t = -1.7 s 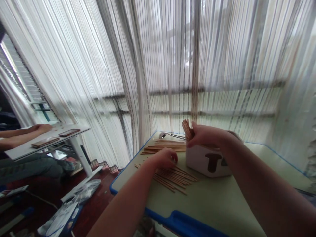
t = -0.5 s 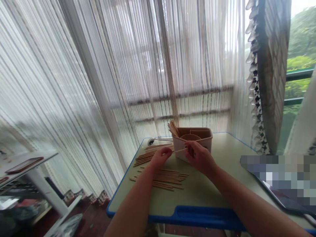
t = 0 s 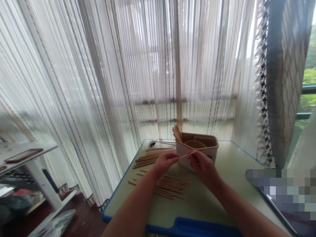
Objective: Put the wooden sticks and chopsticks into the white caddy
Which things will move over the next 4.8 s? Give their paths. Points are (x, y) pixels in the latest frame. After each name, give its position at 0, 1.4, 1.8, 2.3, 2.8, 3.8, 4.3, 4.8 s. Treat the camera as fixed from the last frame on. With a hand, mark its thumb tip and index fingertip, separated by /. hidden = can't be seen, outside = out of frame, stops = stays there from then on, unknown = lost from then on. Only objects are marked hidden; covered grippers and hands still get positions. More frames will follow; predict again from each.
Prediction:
thin wooden stick: (185, 155) (195, 143) hidden hidden hidden hidden hidden hidden
thin wooden stick: hidden hidden hidden hidden hidden (189, 158) (195, 146) (190, 151)
left hand: (179, 159)/(179, 158) (178, 155)/(176, 151) (181, 159)/(177, 153) (173, 171)/(176, 166) (167, 176)/(168, 176) (178, 160)/(178, 160) (176, 154)/(174, 160) (180, 159)/(179, 158)
right hand: (191, 157)/(188, 156) (203, 145)/(200, 142) (192, 150)/(188, 142) (206, 149)/(203, 142) (200, 150)/(204, 148) (190, 161)/(187, 159) (216, 150)/(214, 148) (205, 152)/(204, 151)

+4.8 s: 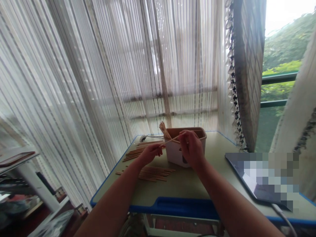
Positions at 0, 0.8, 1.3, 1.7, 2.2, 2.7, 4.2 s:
thin wooden stick: (172, 140) (201, 130) (184, 131) (203, 128) (177, 129) (180, 131) (180, 131)
left hand: (164, 148)/(166, 147) (157, 154)/(162, 150) (156, 154)/(161, 151) (158, 154)/(163, 153) (160, 157)/(164, 155) (164, 170)/(166, 164) (166, 151)/(165, 155)
right hand: (181, 137)/(180, 137) (214, 129)/(210, 132) (189, 130)/(189, 130) (210, 127)/(210, 130) (185, 131)/(184, 125) (185, 134)/(187, 126) (175, 144)/(172, 141)

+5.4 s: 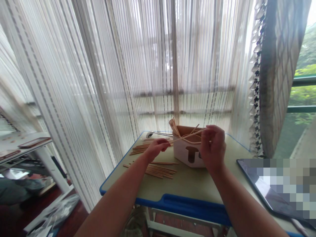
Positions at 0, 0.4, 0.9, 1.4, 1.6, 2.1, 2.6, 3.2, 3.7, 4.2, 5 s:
thin wooden stick: (187, 136) (188, 133) (225, 128) (192, 130) (191, 130) (193, 128) (193, 128) (202, 130) (196, 128) hidden hidden
left hand: (171, 144)/(170, 146) (172, 144)/(172, 145) (169, 140)/(170, 138) (171, 142)/(172, 142) (172, 144)/(173, 143) (172, 144)/(174, 141) (176, 151)/(177, 143) (179, 157)/(180, 147) (178, 157)/(179, 148) (175, 161)/(178, 150) (167, 162)/(169, 161)
right hand: (202, 133)/(206, 127) (196, 136)/(205, 123) (241, 133)/(262, 124) (199, 132)/(202, 118) (193, 133)/(200, 118) (188, 131)/(196, 128) (191, 133)/(197, 125) (201, 132)/(209, 128) (188, 127)/(194, 129) unknown

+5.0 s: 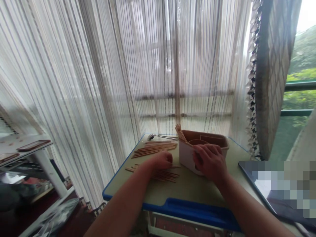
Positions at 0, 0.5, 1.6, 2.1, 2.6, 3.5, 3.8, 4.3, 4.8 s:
thin wooden stick: hidden (167, 164) (181, 153) (184, 151) (185, 150) (192, 146) (215, 134) (198, 137) (194, 130)
left hand: (169, 165)/(171, 164) (167, 163)/(167, 163) (175, 157)/(176, 154) (174, 154)/(172, 153) (172, 152)/(171, 152) (173, 149)/(172, 147) (173, 150)/(171, 148) (172, 151)/(171, 150) (171, 156)/(172, 156)
right hand: (194, 154)/(192, 148) (194, 155)/(188, 147) (189, 157)/(185, 154) (198, 151)/(196, 150) (199, 151)/(198, 150) (204, 148)/(209, 140) (231, 139)/(239, 132) (205, 140)/(221, 127) (199, 125)/(201, 116)

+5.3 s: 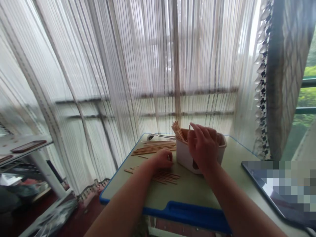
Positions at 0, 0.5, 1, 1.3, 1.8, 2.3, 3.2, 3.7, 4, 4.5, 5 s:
thin wooden stick: hidden hidden (161, 163) (171, 159) (174, 147) (181, 144) (187, 147) (201, 143) (217, 142) (225, 139) (203, 136)
left hand: (172, 164)/(172, 162) (172, 155)/(173, 156) (169, 163)/(170, 164) (174, 160)/(175, 160) (172, 151)/(172, 145) (170, 150)/(170, 147) (174, 156)/(172, 157) (169, 153)/(170, 154) (169, 155)/(169, 156) stops
right hand: (190, 133)/(191, 124) (192, 141)/(190, 136) (194, 142)/(192, 138) (185, 148)/(184, 145) (179, 149)/(179, 147) (190, 142)/(190, 141) (197, 142)/(199, 137) (199, 143)/(198, 141) (213, 142)/(215, 139) (221, 139)/(220, 137) (199, 136)/(208, 123)

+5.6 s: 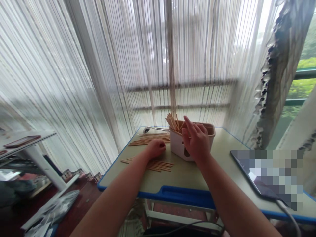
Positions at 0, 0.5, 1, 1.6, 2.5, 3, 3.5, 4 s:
thin wooden stick: hidden hidden hidden (162, 154) (173, 137) (181, 136) (210, 125) (189, 127)
left hand: (164, 148)/(165, 149) (168, 164)/(170, 160) (168, 157)/(168, 156) (166, 151)/(167, 153) (169, 141)/(169, 140) (171, 149)/(171, 149) (170, 152)/(170, 147) (169, 151)/(169, 153)
right hand: (184, 130)/(184, 116) (183, 133)/(184, 118) (183, 132)/(185, 120) (182, 131)/(185, 117) (175, 138)/(176, 139) (194, 128)/(191, 124) (226, 127)/(235, 121) (193, 130)/(197, 116)

